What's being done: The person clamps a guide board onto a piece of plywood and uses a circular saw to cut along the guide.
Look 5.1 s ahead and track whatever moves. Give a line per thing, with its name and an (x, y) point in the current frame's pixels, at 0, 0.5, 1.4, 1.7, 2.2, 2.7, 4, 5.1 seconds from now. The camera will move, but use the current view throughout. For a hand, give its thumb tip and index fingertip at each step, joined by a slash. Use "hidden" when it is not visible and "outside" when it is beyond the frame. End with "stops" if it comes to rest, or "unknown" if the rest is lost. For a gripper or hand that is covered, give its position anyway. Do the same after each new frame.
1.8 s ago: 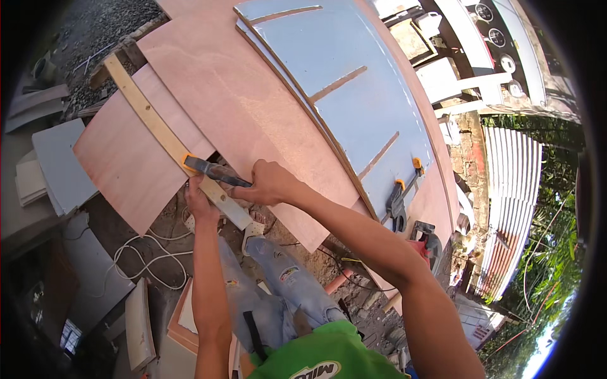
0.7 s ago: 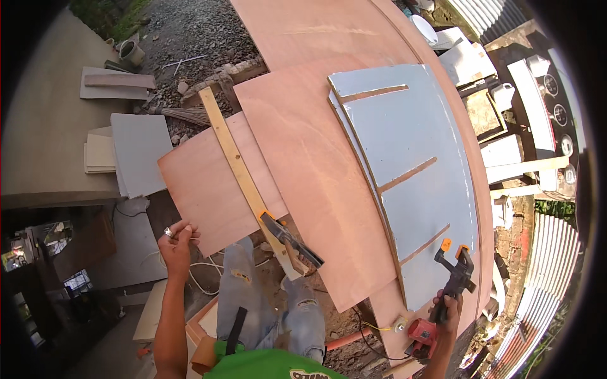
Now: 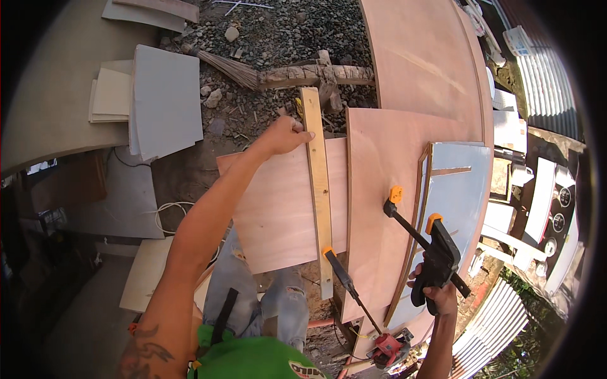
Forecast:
black bar clamp with orange pads: (434, 256) (430, 251) (417, 244) (427, 226) (395, 121) (365, 140) (363, 155) (355, 153)
left hand: (311, 137)/(305, 138) (313, 140)/(308, 143) (309, 139)/(306, 143) (317, 139)/(316, 138) (317, 142)/(316, 138) (320, 142)/(319, 142) (322, 142)/(309, 147) (322, 145)/(318, 145)
right hand: (426, 288)/(426, 256) (415, 258)/(416, 253) (401, 249)/(400, 242) (415, 237)/(418, 224) (403, 104)/(385, 92) (365, 121)/(356, 120) (372, 146)/(345, 135) (349, 133)/(339, 131)

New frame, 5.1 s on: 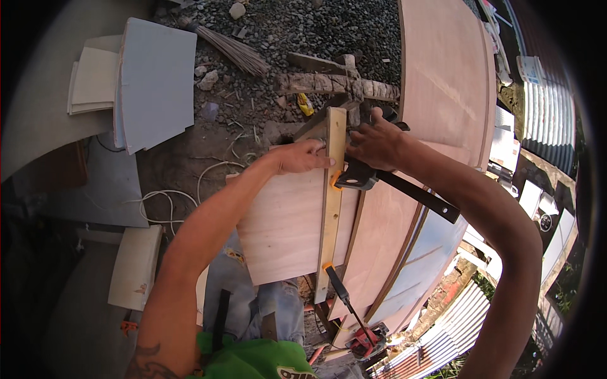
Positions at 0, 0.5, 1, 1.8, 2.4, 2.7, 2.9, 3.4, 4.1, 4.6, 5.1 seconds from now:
black bar clamp with orange pads: (365, 173) (372, 170) (369, 164) (359, 162) (356, 162) (352, 161) (352, 161) (354, 161) (350, 155) (347, 150) (367, 155)
left hand: (334, 164)/(327, 158) (338, 161)/(328, 155) (327, 162)/(315, 158) (332, 166)/(331, 156) (323, 189)/(329, 162) (325, 189)/(329, 165) (328, 189)/(330, 165) (326, 190)/(328, 164) (325, 188)/(328, 162) (326, 185)/(329, 164) (314, 188)/(299, 151)
right hand: (366, 157)/(353, 151) (390, 180)/(385, 127) (401, 114)/(393, 103) (392, 100)/(379, 109) (390, 99)/(376, 109) (385, 99)/(371, 112) (384, 98)/(370, 109) (380, 99)/(371, 107) (381, 102)/(372, 110) (378, 88)/(373, 98) (447, 171)/(441, 159)

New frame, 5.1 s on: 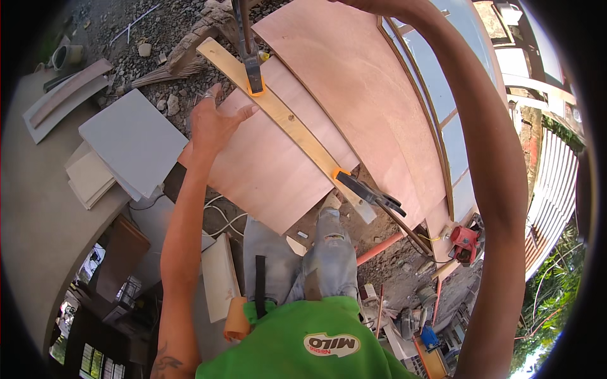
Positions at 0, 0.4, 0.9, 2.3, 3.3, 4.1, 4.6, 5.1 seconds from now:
red and grey circular saw: (464, 244) (471, 246) (473, 247) (387, 279) (344, 266) (333, 237) stops
left hand: (257, 112)/(226, 95) (294, 196)/(275, 175) (258, 270)/(240, 258) (447, 274)/(442, 264) (363, 250)/(327, 243) (365, 231)/(323, 229) stops
right hand: outside (508, 237)/(505, 223) (462, 254)/(467, 258) (379, 307)/(381, 292) (339, 304)/(341, 286) (337, 275)/(339, 262) stops

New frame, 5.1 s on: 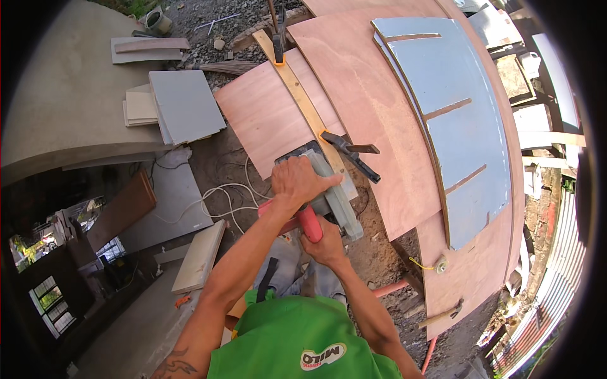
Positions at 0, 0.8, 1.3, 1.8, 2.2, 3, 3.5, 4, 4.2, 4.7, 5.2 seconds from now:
red and grey circular saw: (310, 196) (308, 192) (305, 186) (303, 183) (301, 181) (299, 178) (297, 174) (295, 171) (294, 169) (291, 164) (289, 159)
left hand: (339, 181)/(302, 175) (336, 176)/(300, 169) (331, 168)/(298, 162) (330, 166)/(296, 161) (329, 164)/(295, 158) (326, 159)/(293, 153) (323, 148)/(291, 148) (322, 144)/(290, 145) (320, 141)/(287, 142) (316, 134)/(284, 134) (314, 129)/(280, 128)
right hand: (303, 234)/(309, 222) (300, 229)/(306, 219) (298, 224)/(303, 211) (297, 222)/(301, 209) (295, 220)/(301, 208) (293, 216)/(298, 203) (292, 212)/(296, 198) (291, 209)/(295, 196) (289, 207)/(293, 194) (285, 201)/(290, 188) (283, 194)/(285, 182)

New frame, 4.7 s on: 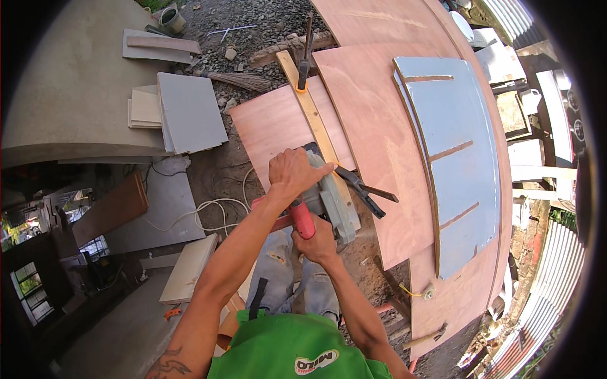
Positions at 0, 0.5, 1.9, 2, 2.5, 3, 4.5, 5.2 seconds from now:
red and grey circular saw: (303, 195) (302, 190) (294, 170) (295, 169) (292, 163) (289, 157) (283, 141) (279, 130)
left hand: (331, 169)/(298, 164) (330, 164)/(295, 158) (321, 141)/(287, 139) (320, 139)/(286, 136) (318, 133)/(283, 131) (314, 126)/(281, 126) (303, 108)/(274, 111) (297, 98)/(271, 100)
right hand: (295, 231)/(300, 218) (294, 224)/(296, 212) (284, 205)/(287, 194) (284, 203)/(287, 192) (280, 197)/(284, 186) (277, 192)/(281, 180) (271, 173)/(276, 165) (265, 161)/(272, 152)

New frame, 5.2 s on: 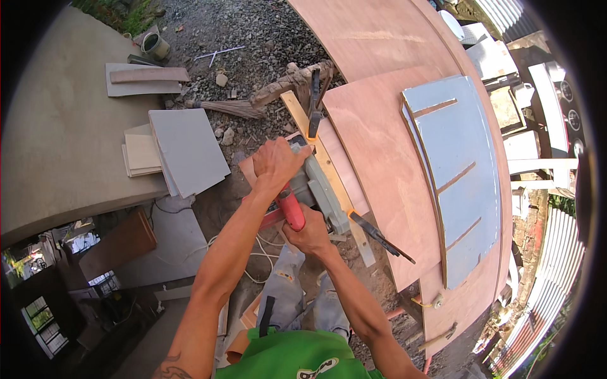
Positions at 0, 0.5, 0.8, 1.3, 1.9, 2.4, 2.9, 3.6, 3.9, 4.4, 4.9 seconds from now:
red and grey circular saw: (296, 188) (293, 183) (292, 180) (291, 177) (288, 177) (283, 175) (282, 172) (277, 165) (272, 161) (282, 228) (374, 330)
small rectangular plywood piece: (248, 170) (248, 170) (248, 170) (248, 170) (248, 170) (283, 227) (285, 226) (286, 225) (284, 223) (219, 232) (220, 238)
left hand: (311, 152)/(282, 152) (308, 145)/(279, 148) (306, 142)/(277, 144) (306, 139)/(276, 141) (224, 199)/(220, 195) (294, 238)/(294, 232) (295, 237)/(294, 233) (294, 237)/(293, 234) (289, 238)/(289, 233) (231, 261)/(229, 258) (221, 256)/(221, 254)

